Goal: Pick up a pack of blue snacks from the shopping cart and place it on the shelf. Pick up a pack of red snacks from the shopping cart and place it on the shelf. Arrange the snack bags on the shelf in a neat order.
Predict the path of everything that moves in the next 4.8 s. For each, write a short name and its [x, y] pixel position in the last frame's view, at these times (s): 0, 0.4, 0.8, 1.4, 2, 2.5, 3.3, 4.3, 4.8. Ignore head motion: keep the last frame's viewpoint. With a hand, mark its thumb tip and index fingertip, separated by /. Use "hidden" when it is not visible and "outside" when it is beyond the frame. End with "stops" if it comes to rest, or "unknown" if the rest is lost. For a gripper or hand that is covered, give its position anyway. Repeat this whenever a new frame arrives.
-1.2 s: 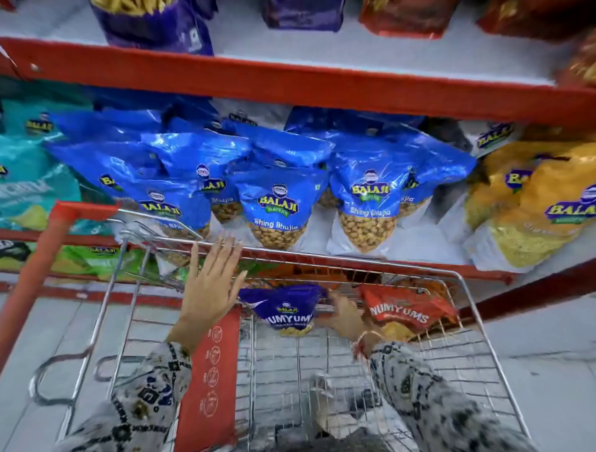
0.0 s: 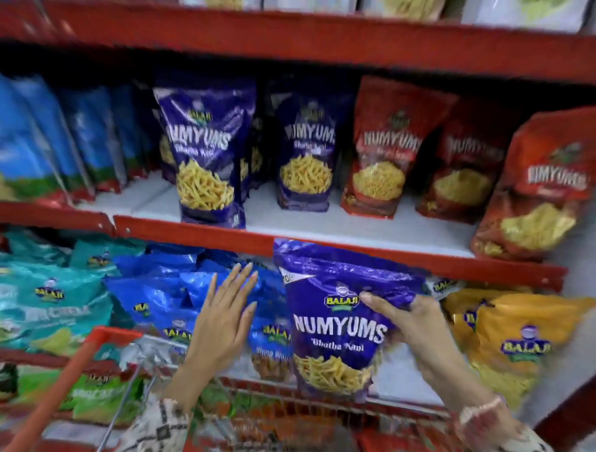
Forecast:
blue-purple Numyums snack bag: [340, 322] [353, 174] [318, 160] stops
red Numyums snack bag: outside outside outside outside outside outside [418, 401] [409, 165] [408, 160]
left hand: [255, 299]/[256, 273] [276, 254]/[270, 231] [275, 255]/[271, 229] [279, 263]/[272, 233] [320, 386]/[313, 360] [321, 416]/[314, 384] [320, 359]/[316, 324] [302, 250]/[297, 229] [291, 193]/[280, 173]
right hand: [364, 301]/[364, 294] [387, 143]/[388, 139] [341, 136]/[345, 137] [357, 157]/[370, 150] [406, 404]/[406, 408] outside [440, 396]/[440, 394] [429, 152]/[435, 160] [404, 148]/[429, 137]

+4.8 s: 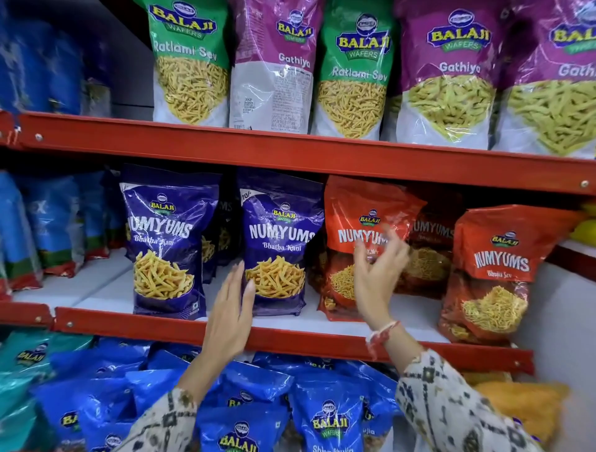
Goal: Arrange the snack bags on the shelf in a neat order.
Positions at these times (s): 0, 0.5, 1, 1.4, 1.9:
red Numyums snack bag: [359, 248] [359, 248] [359, 248] [367, 253] [382, 262]
left hand: [251, 284]/[242, 260] [241, 269]/[243, 247] [255, 282]/[259, 257] [334, 269]/[326, 256] [351, 285]/[342, 269]
right hand: [359, 238]/[381, 227] [294, 273]/[299, 251] [372, 280]/[367, 271] [400, 263]/[387, 253] [408, 292]/[408, 275]

